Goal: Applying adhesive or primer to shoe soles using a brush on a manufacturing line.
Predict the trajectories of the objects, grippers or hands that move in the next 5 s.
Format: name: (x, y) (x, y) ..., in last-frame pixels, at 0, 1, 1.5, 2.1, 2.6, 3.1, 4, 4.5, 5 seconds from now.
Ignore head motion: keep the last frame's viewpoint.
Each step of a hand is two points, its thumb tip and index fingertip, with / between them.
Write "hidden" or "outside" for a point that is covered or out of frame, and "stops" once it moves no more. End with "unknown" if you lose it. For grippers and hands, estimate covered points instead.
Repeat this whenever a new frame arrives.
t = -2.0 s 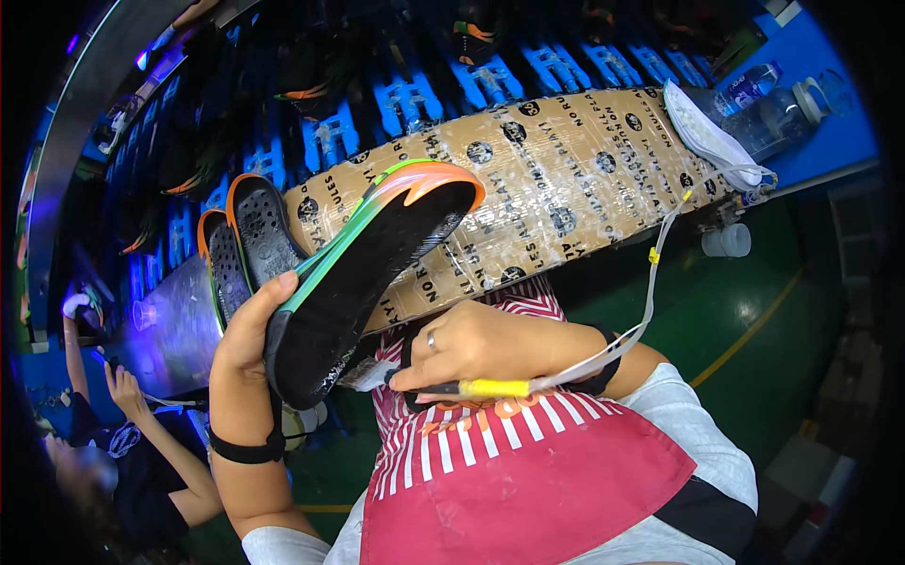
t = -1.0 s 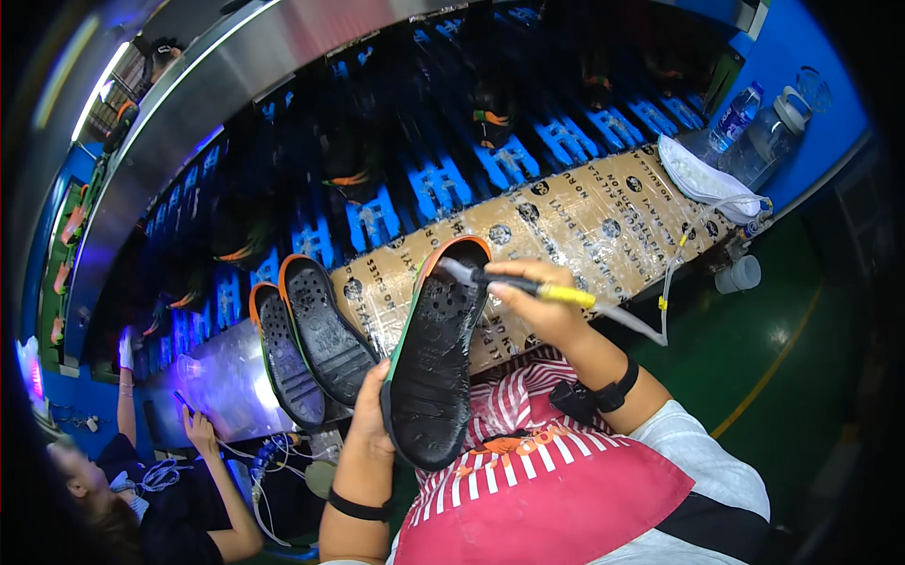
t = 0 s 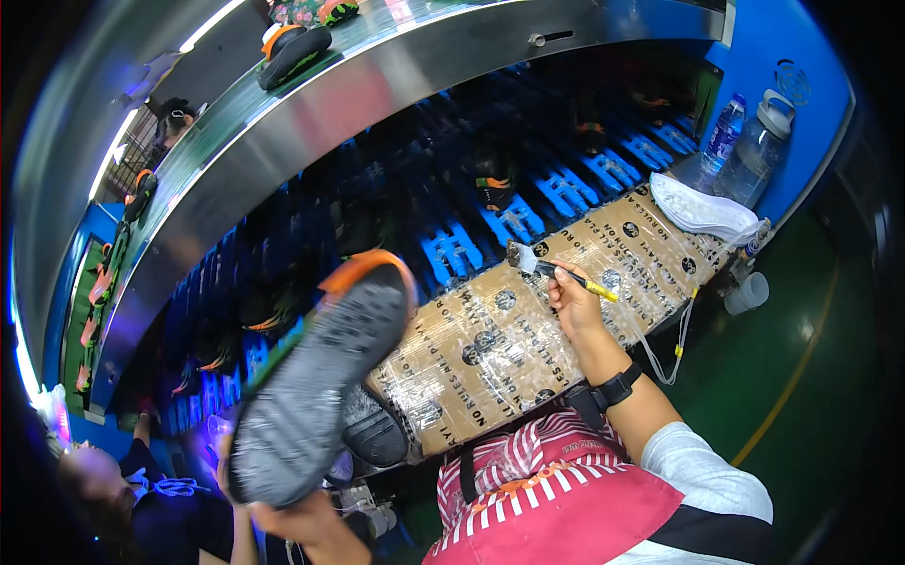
black sole with orange and green trim: (318, 384) (165, 162) stops
black sole with orange and green trim: (371, 424) (371, 424) (371, 424) (371, 424) (354, 404) (327, 406) (46, 310) (107, 249) (114, 246)
left hand: (245, 502)/(225, 436) (203, 551)/(161, 495) outside/(218, 535) outside (414, 452)/(356, 457) (370, 438)/(322, 450) unknown
right hand: (556, 270)/(551, 263) (557, 270)/(550, 262) (556, 268)/(549, 257) (553, 265)/(545, 257) (552, 273)/(547, 263) (546, 281)/(543, 271) (537, 284)/(535, 276) (541, 288)/(539, 278) (545, 288)/(544, 278)

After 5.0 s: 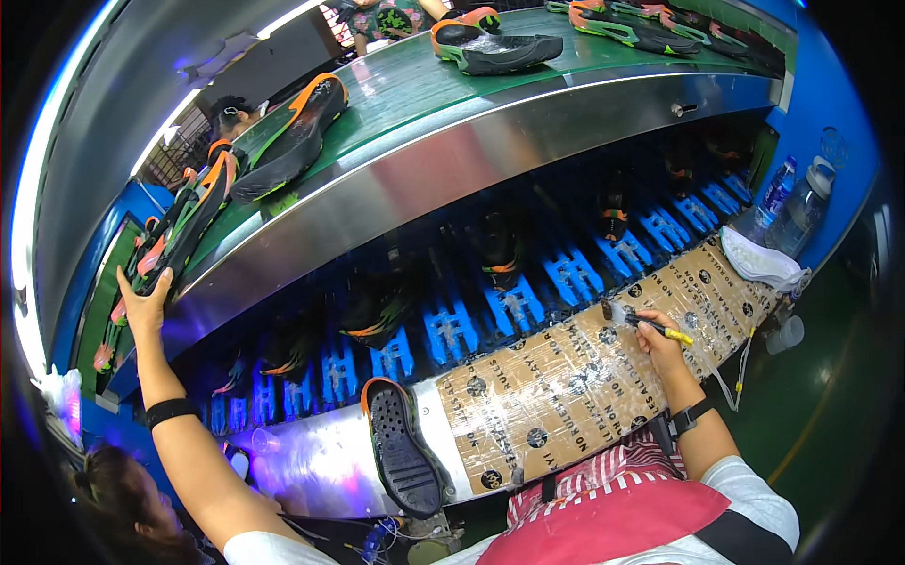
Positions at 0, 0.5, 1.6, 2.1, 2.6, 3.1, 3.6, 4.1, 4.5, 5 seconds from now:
black sole with orange and green trim: hidden (149, 252) (111, 259) (63, 357) (555, 440) (566, 426) (569, 444) (577, 448) (580, 451) (553, 437)
left hand: (167, 271)/(121, 262) (168, 237)/(126, 257) (128, 279)/(117, 287) unknown

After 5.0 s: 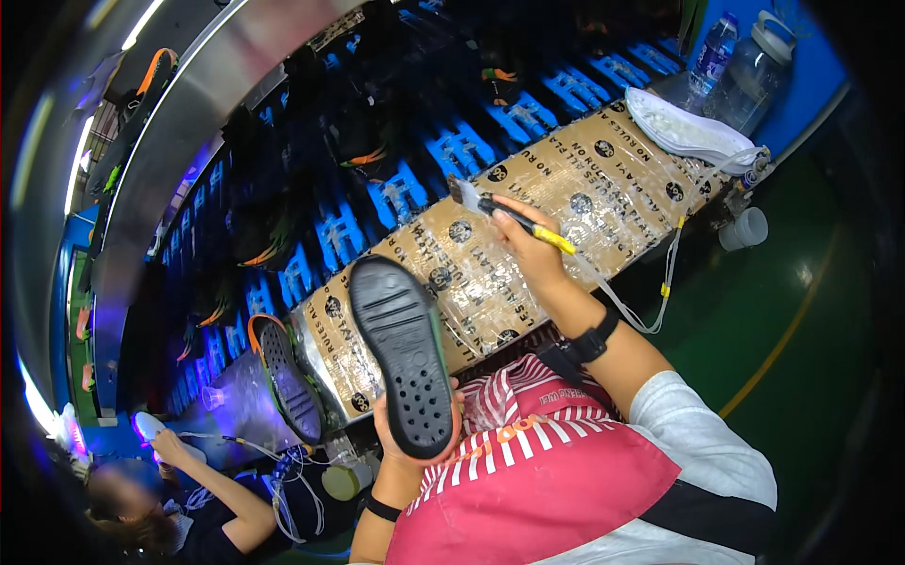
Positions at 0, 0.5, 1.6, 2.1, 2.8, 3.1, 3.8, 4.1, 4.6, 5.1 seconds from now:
glue brush with yellow-taped handle and tube: (509, 216) (387, 363) (366, 422) (382, 442) (385, 444) (394, 446) (415, 445) (421, 444) (417, 433) (427, 433)
black sole with orange and green trim: (404, 356) (365, 359) (337, 355) (308, 357) (279, 373) (261, 377) (301, 339) (353, 341) (384, 351) (384, 345)
left hand: (382, 388)/(432, 365) (365, 376)/(399, 345) (347, 403)/(373, 369) (326, 401)/(357, 361) (292, 406)/(311, 357) (280, 415)/(308, 363) (297, 389)/(330, 354) (311, 385)/(342, 355) (341, 373)/(367, 358) (338, 362)/(368, 354)
right hand: (496, 217)/(494, 203) (374, 367)/(353, 345) (362, 416)/(344, 405) (371, 449)/(349, 436) (379, 453)/(358, 441) (392, 466)/(367, 454) (415, 464)/(386, 454) (414, 454)/(392, 448) (414, 452)/(388, 444) (424, 452)/(403, 442)

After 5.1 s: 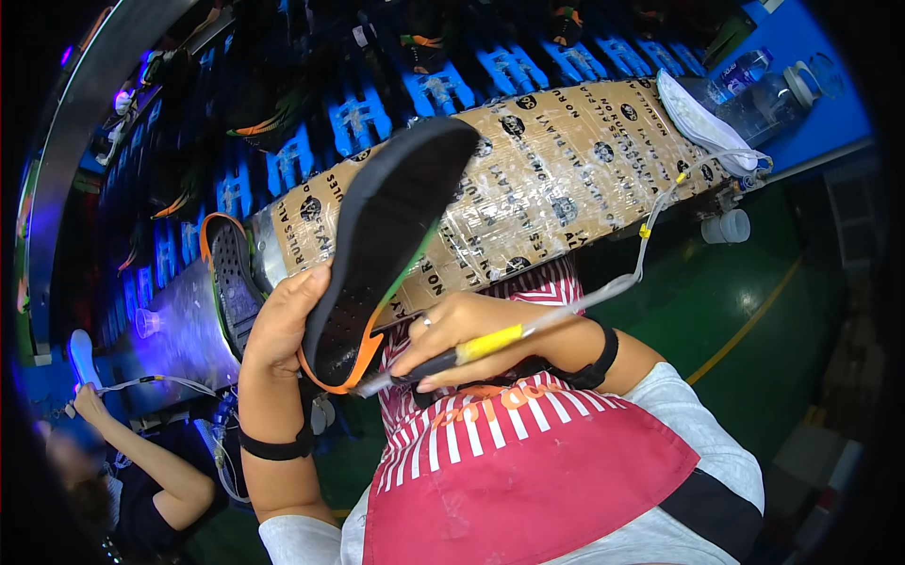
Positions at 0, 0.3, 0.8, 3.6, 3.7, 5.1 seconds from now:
glue brush with yellow-taped handle and tube: (436, 364) (458, 277) (475, 238) (367, 241) (372, 237) (382, 356)
black sole with orange and green trim: (382, 251) (248, 240) (351, 300) (355, 284) (351, 282) (237, 250)
left hand: (321, 265)/(356, 262) (250, 289)/(265, 238) (303, 326)/(359, 286) (154, 351)/(183, 316) (185, 341)/(217, 299) (250, 288)/(285, 224)
right hand: (429, 390)/(403, 376) (445, 301)/(424, 267) (453, 247)/(437, 225) (343, 263)/(347, 231) (349, 256)/(353, 223) (366, 382)/(341, 345)

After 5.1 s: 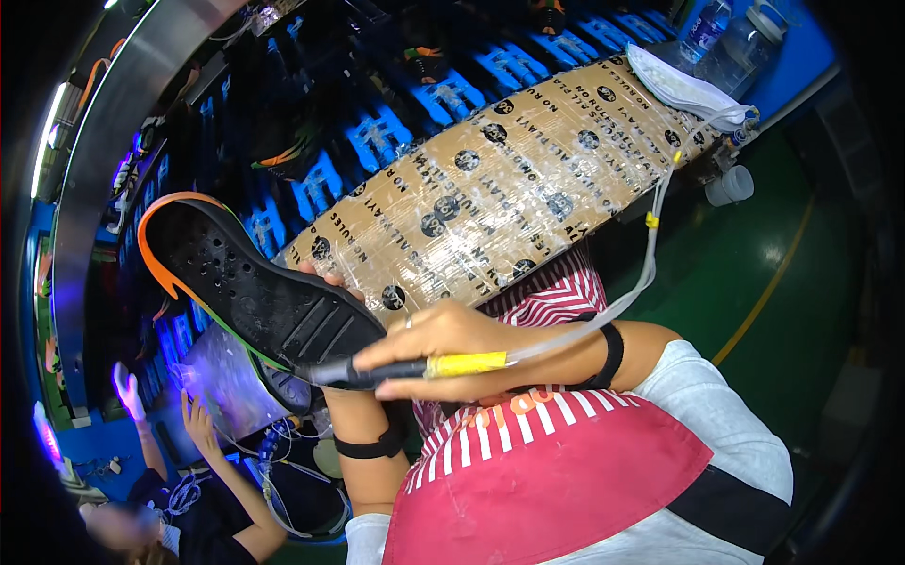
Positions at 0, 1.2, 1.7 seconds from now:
glue brush with yellow-taped handle and tube: (399, 370) (454, 397) (464, 401)
black sole with orange and green trim: (257, 292) (378, 269) (410, 304)
left hand: (275, 324)/(297, 264) (272, 318)/(332, 269) (346, 296)/(378, 280)
right hand: (388, 394)/(360, 364) (450, 406)/(416, 402) (455, 400)/(426, 405)

